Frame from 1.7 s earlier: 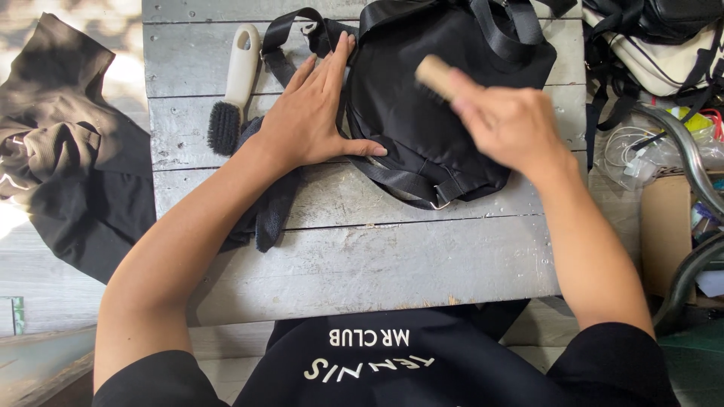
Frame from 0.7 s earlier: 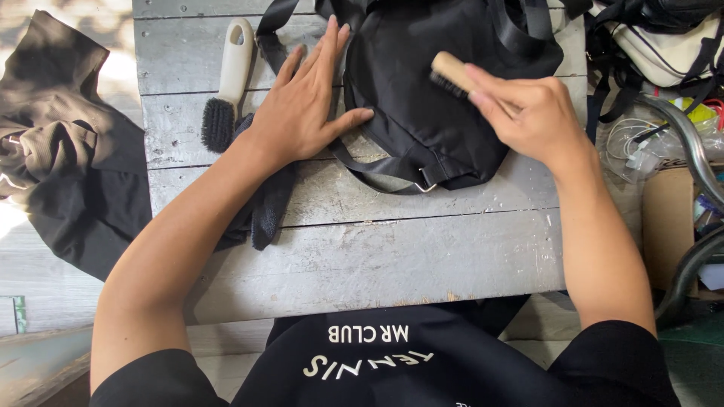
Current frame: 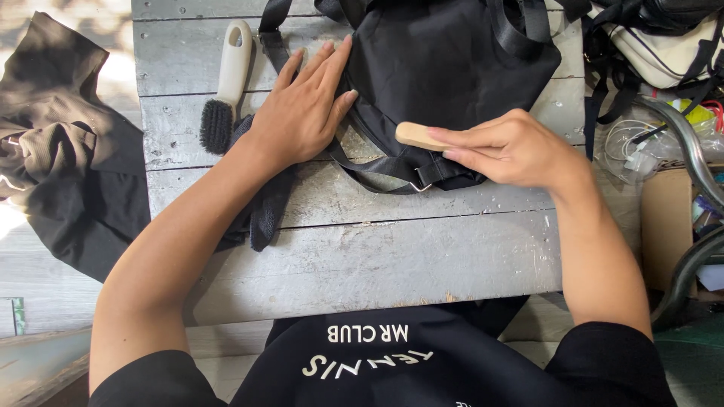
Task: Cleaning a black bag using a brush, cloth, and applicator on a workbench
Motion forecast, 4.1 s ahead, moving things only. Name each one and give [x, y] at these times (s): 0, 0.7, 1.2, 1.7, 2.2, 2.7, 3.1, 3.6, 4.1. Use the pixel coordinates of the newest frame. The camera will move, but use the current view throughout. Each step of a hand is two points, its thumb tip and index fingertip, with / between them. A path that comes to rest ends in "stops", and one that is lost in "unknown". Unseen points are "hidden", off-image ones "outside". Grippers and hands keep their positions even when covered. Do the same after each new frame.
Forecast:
black bag with straps: [447, 81] [452, 83] [448, 80] [435, 65] stops
small wooden brush: [434, 139] [481, 75] [482, 67] [465, 84] [442, 135] [441, 147] [437, 146] [468, 159] [469, 142]
left hand: [352, 93]/[347, 40] [389, 125]/[380, 93] [369, 113]/[382, 101] [358, 138]/[388, 107] [366, 120]/[386, 111] [370, 122]/[382, 110] [363, 114]/[381, 107] [367, 126]/[375, 111] [368, 132]/[378, 110]
right hand: [453, 156]/[434, 133] [495, 90]/[484, 62] [497, 83]/[485, 55] [473, 112]/[459, 60] [462, 158]/[424, 121] [462, 168]/[431, 136] [457, 171]/[422, 131] [493, 176]/[459, 151] [494, 161]/[451, 137]

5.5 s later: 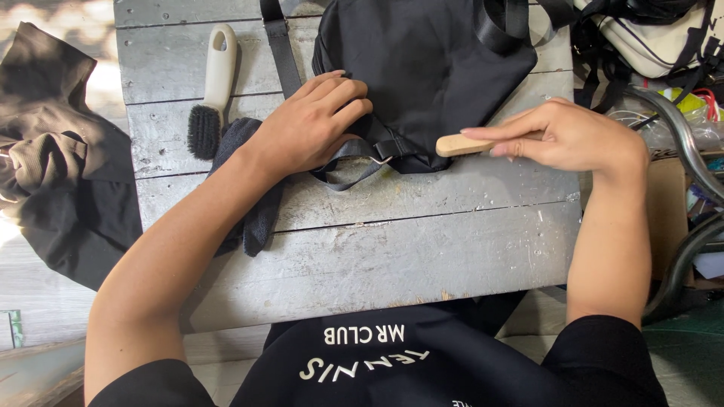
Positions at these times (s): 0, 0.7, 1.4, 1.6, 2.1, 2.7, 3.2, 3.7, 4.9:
black bag with straps: [420, 66] [419, 65] [419, 64] [420, 64] [418, 66] [417, 67] [418, 69] [418, 67] [432, 58]
small wooden brush: [473, 144] [472, 102] [476, 73] [440, 120] [430, 143] [429, 146] [412, 135] [399, 197] [454, 110]
left hand: [357, 132]/[366, 109] [353, 132]/[367, 108] [353, 132]/[367, 108] [352, 132]/[368, 108] [351, 122]/[367, 107] [351, 118]/[367, 107] [363, 142]/[368, 108] [369, 144]/[366, 108] [316, 86]/[359, 66]
right hand: [498, 155]/[468, 133] [495, 118]/[473, 93] [495, 90]/[475, 58] [461, 135]/[440, 109] [454, 157]/[422, 129] [451, 164]/[425, 132] [436, 155]/[415, 125] [422, 206]/[391, 187] [437, 111]/[456, 123]

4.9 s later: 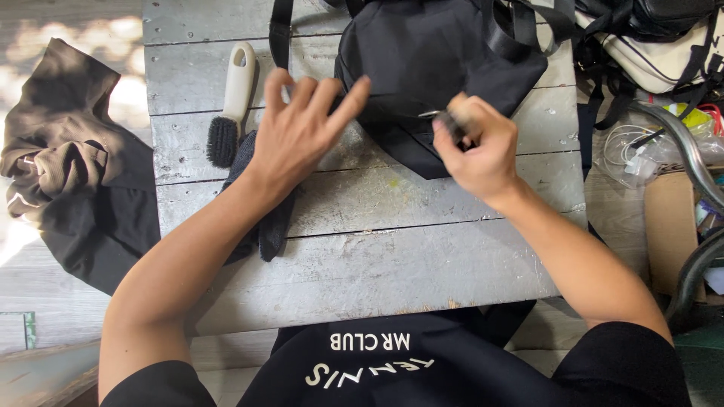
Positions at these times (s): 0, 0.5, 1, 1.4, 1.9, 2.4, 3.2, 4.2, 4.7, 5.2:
small wooden brush: [457, 122] [465, 91] [458, 96] [437, 113] [425, 138] [423, 138] [442, 145] [407, 163] [427, 183] [442, 138]
right hand: [441, 122]/[459, 134] [441, 113]/[474, 133] [439, 120]/[475, 132] [451, 129]/[446, 103] [446, 157]/[426, 126] [440, 161]/[422, 126] [459, 163]/[436, 136] [429, 173]/[402, 157] [447, 184]/[419, 171] [460, 158]/[445, 131]

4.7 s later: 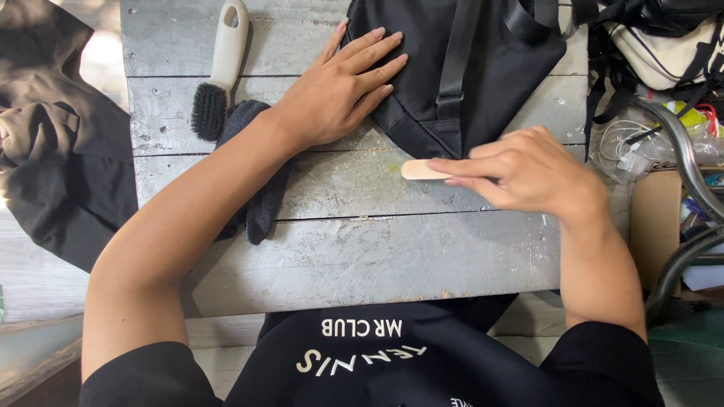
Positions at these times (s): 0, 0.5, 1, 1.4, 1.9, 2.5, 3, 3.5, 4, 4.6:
black bag with straps: [452, 59] [453, 62] [440, 54] [438, 54] [443, 58] [451, 60] [453, 61] [456, 60] stops
small wooden brush: [436, 170] [456, 122] [382, 105] [391, 94] [401, 93] [404, 86] [392, 47] [396, 36] [393, 43] [397, 53]
left hand: [388, 91]/[408, 58] [369, 51]/[367, 40] [350, 36]/[328, 34] [338, 28]/[328, 39] [347, 32]/[331, 37] [356, 37]/[336, 38] [335, 46]/[342, 42] [344, 49]/[345, 45] [347, 36]/[344, 37] [356, 30]/[348, 42]
right hand: [456, 172]/[428, 157] [473, 144]/[460, 115] [405, 101]/[371, 87] [408, 95]/[380, 75] [419, 87]/[384, 70] [428, 80]/[396, 70] [409, 47]/[388, 27] [414, 46]/[397, 23] [416, 53]/[395, 33] [418, 53]/[398, 35]

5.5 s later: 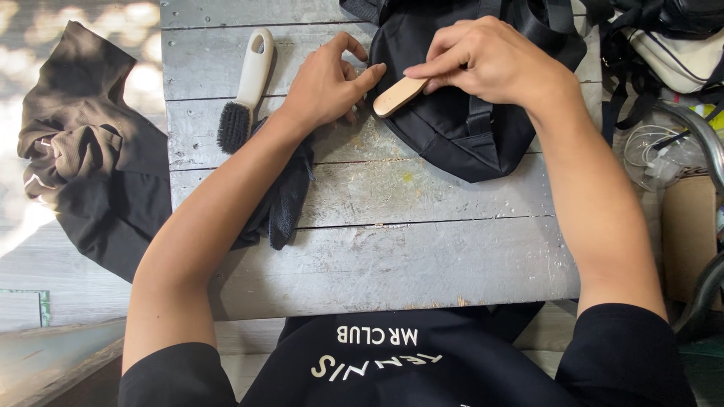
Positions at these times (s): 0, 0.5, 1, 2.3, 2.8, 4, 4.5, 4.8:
black bag with straps: [471, 77] [471, 76] [471, 78] [489, 75] [479, 78] stops
small wooden brush: [405, 92] [414, 111] [404, 89] hidden [386, 204] stops
dark gray cloth: [283, 194] [283, 194] [283, 194] [467, 146] [400, 109] [421, 150] [432, 163] [419, 153]
left hand: [383, 67]/[362, 65] [384, 70]/[362, 66] [384, 71]/[363, 68] [447, 199]/[448, 157] [372, 120]/[384, 86] [375, 120]/[396, 80] stops
right hand: [427, 92]/[404, 78] [445, 114]/[420, 105] [430, 93]/[406, 80] [413, 229]/[471, 157] [411, 117]/[393, 78] [429, 147]/[415, 134] [432, 154]/[425, 148] [424, 149]/[413, 136]

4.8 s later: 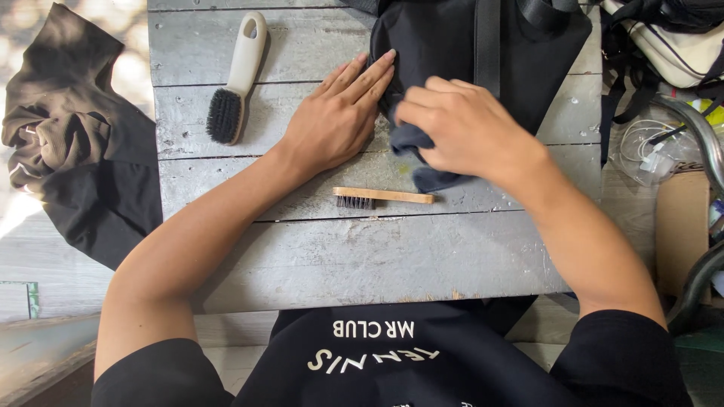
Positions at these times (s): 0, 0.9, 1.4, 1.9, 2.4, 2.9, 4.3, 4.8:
dark gray cloth: [414, 145] [418, 153] [396, 143] [412, 155] [379, 137] [307, 71] [282, 72] [282, 72]
white-handled brush: [238, 78] [238, 78] [238, 78] [238, 78] [238, 78] [242, 65] [398, 124] [448, 130]
left hand: [373, 111]/[393, 69] [376, 111]/[397, 71] [374, 115]/[395, 72] [367, 115]/[399, 69] [380, 157]/[388, 81] [335, 84]/[276, 82] [386, 140]/[378, 98] [380, 129]/[391, 70]
right hand: [419, 140]/[408, 127] [419, 146]/[409, 133] [402, 146]/[386, 116] [415, 155]/[407, 126] [357, 161]/[380, 124] [380, 194]/[398, 163] [409, 114]/[408, 100] [447, 139]/[431, 116]

